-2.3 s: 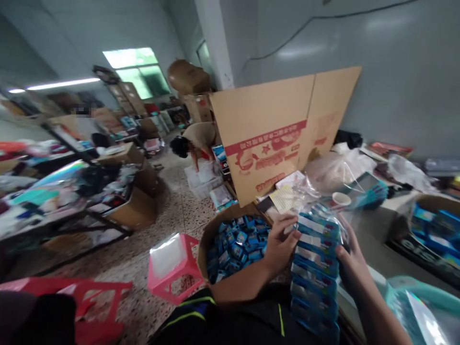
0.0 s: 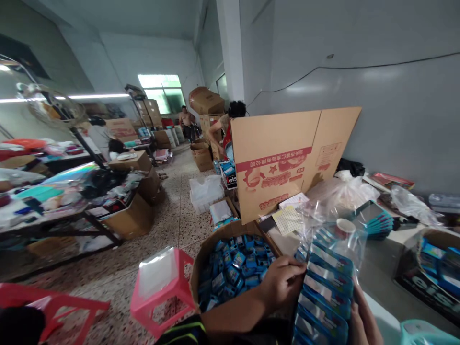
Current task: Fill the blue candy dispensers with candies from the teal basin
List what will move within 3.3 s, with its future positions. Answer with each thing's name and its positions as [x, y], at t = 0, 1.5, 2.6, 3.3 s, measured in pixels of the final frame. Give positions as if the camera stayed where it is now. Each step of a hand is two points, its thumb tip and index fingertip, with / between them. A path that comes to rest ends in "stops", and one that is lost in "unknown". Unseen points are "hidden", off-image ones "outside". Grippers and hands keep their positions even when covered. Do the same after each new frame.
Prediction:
clear-wrapped pack of blue candy dispensers: [324, 300] [352, 290] [354, 286] [355, 288]
left hand: [304, 277]/[308, 270] [344, 269]/[343, 269] [339, 269]/[339, 272] [332, 267]/[331, 270]
right hand: [347, 300]/[346, 278] [372, 293]/[367, 284] [377, 285]/[369, 275] [379, 288]/[370, 283]

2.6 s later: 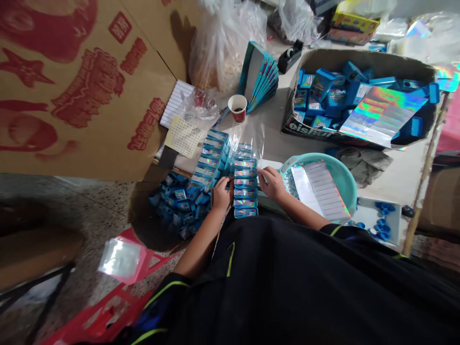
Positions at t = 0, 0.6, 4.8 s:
right hand: [258, 175]/[252, 170] [258, 180]/[253, 178] [256, 208]/[259, 205]

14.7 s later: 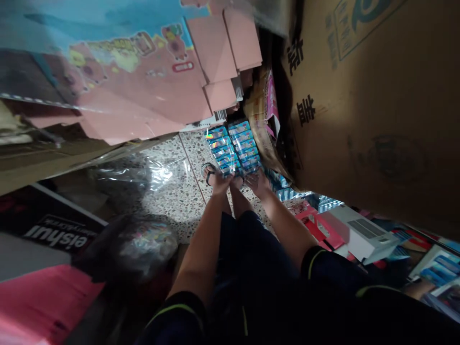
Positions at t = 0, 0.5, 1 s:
left hand: [235, 170]/[226, 165] [221, 164]/[217, 162] unknown
right hand: [259, 166]/[254, 166] [232, 161]/[234, 160] [227, 150]/[229, 150]

